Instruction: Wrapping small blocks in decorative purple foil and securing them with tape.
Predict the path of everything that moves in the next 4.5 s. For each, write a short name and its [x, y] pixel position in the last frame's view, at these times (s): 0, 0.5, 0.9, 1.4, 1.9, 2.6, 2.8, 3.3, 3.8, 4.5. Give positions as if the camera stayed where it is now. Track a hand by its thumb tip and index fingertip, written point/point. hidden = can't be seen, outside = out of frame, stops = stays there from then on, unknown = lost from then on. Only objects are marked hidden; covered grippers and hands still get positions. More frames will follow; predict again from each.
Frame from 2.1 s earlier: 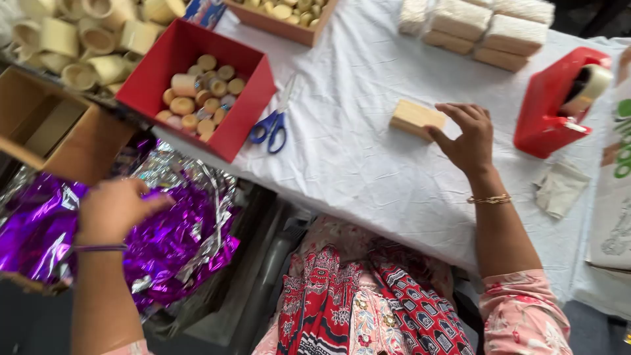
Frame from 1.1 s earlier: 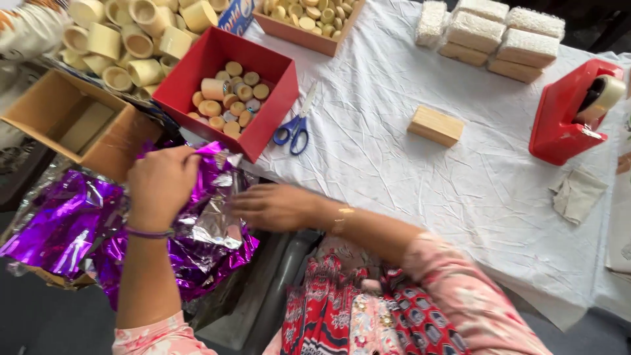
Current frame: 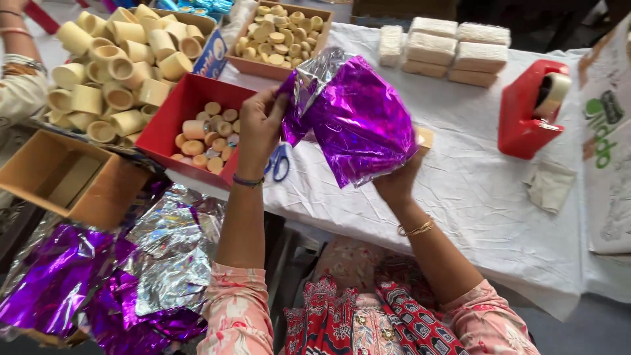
wooden block: [424, 138] [424, 138] [424, 138] [424, 138] [424, 138] [424, 138] [424, 138] [414, 140] [424, 109] [408, 131]
purple and silver foil sheet: [340, 113] [343, 123] [338, 136] [303, 145] [302, 188] [296, 176] [302, 170] [378, 124] [405, 150] [406, 146]
purple and silver foil sheet: [367, 123] [352, 101] [374, 107] [437, 86] [327, 120] [299, 130] [304, 139] stops
blue-handled scissors: [279, 158] [279, 158] [279, 158] [278, 175] [277, 185] [279, 140] [279, 147] [279, 162] stops
left hand: [287, 93]/[296, 91] [306, 150]/[301, 118] [336, 134]/[337, 136] [279, 145]/[283, 144] [293, 195]/[266, 172] [290, 161]/[268, 151] [290, 163]/[275, 159] [363, 118]/[361, 123] [394, 136]/[379, 122] [388, 147]/[405, 124]
right hand: [363, 156]/[386, 131] [370, 118]/[375, 107] [380, 107]/[386, 84] [450, 80]/[450, 72] [359, 107]/[371, 96] [317, 119]/[323, 115] [341, 118]/[349, 100] [403, 162]/[413, 123] [415, 139]/[429, 113] [412, 177]/[405, 158]

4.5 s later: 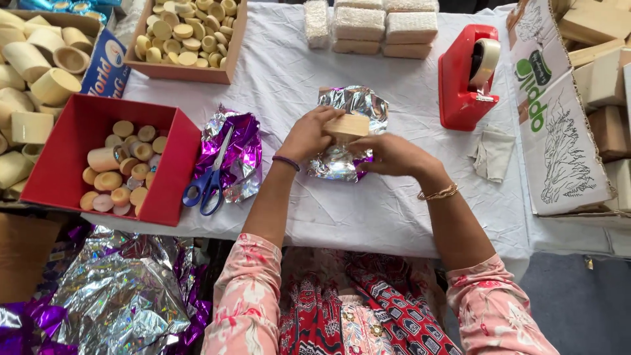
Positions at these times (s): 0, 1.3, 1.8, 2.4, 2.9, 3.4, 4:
wooden block: [346, 126] [355, 135] [357, 138] [351, 134] [340, 124] hidden hidden
purple and silver foil sheet: [348, 134] [349, 130] [352, 132] [355, 122] stops
left hand: [330, 137]/[343, 109] [351, 154]/[346, 114] [352, 157]/[349, 128] [340, 166]/[343, 126] [333, 135]/[324, 133] [324, 147]/[327, 131] [351, 130]/[346, 124]
right hand: [360, 169]/[350, 150] [378, 195]/[365, 164] [375, 176]/[370, 172] [378, 128]/[381, 127] [379, 128]/[380, 126] [372, 130]/[377, 130] [369, 128]/[374, 128]

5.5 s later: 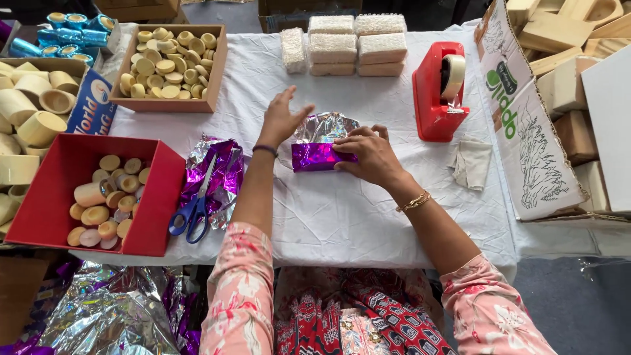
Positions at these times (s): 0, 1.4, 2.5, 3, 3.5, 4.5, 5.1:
purple and silver foil sheet: [324, 146] [341, 153] [340, 153] [322, 155] [318, 155] [332, 155] [331, 152]
left hand: [311, 101]/[296, 85] [327, 166]/[329, 149] [328, 163]/[324, 156] [313, 159]/[310, 136] [293, 149]/[286, 135] [323, 161]/[322, 160] [323, 169]/[328, 152]
right hand: [336, 168]/[335, 148] [355, 154]/[350, 135] [362, 163]/[360, 158] [342, 166]/[335, 153] stops

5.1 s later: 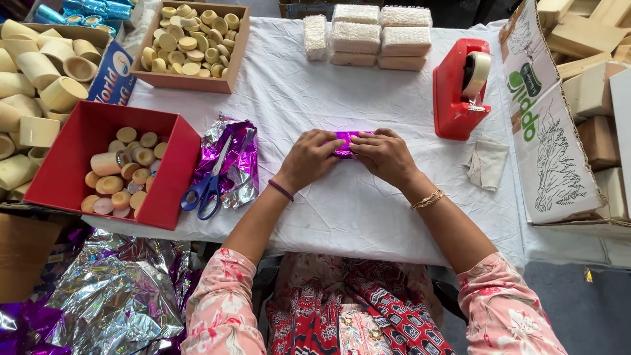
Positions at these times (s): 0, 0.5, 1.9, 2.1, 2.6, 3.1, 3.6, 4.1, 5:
purple and silver foil sheet: [346, 143] [345, 143] [352, 143] [353, 143] [353, 143] [343, 119] [348, 108] [349, 108] [337, 117]
left hand: [337, 160]/[343, 143] [340, 161]/[341, 146] [349, 161]/[346, 153] [352, 167]/[348, 153] [352, 167]/[348, 153] [299, 114]/[277, 97] [333, 111]/[327, 114] [332, 110]/[327, 112] [312, 114]/[309, 111]
right hand: [353, 154]/[350, 146] [354, 154]/[351, 146] [374, 155]/[370, 148] [379, 162]/[377, 158] [386, 165]/[383, 155] [349, 141]/[364, 116] [352, 127]/[373, 111] [354, 124]/[374, 111] [339, 140]/[357, 118]

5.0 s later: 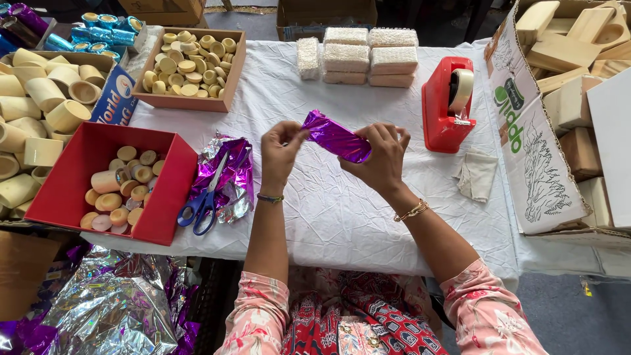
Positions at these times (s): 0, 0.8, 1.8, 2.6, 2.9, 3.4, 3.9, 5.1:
purple and silver foil sheet: [337, 137] [336, 135] [349, 142] [349, 136] [349, 135] [361, 137] stops
left hand: [313, 135]/[310, 132] [338, 141]/[332, 129] [331, 137]/[327, 121] [345, 136]/[347, 122] [343, 133]/[348, 129] [353, 130]/[357, 130] [354, 134]/[338, 116] [360, 158]/[359, 135]
right hand: [340, 159]/[356, 138] [336, 156]/[360, 140] [353, 155]/[360, 133] [351, 154]/[355, 134] [353, 157]/[357, 138] [364, 129]/[368, 129] [361, 129]/[366, 129] [380, 101]/[382, 91]

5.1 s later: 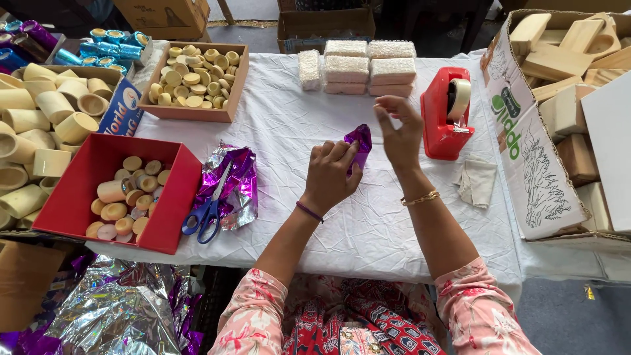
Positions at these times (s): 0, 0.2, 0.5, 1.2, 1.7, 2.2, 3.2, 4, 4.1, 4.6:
left hand: [357, 164]/[356, 142] [356, 166]/[356, 143] [355, 166]/[356, 143] [357, 166]/[355, 141] [353, 161]/[357, 141] [353, 140]/[356, 122] [361, 153]/[360, 133] [356, 153]/[361, 146] stops
right hand: [375, 108]/[378, 99] [349, 137]/[361, 106] [366, 109]/[373, 95] [360, 120]/[367, 102] [371, 146]/[365, 141] [355, 157]/[358, 145] [360, 151]/[361, 143] [385, 143]/[390, 133] [454, 118]/[450, 115] [467, 120]/[467, 123]

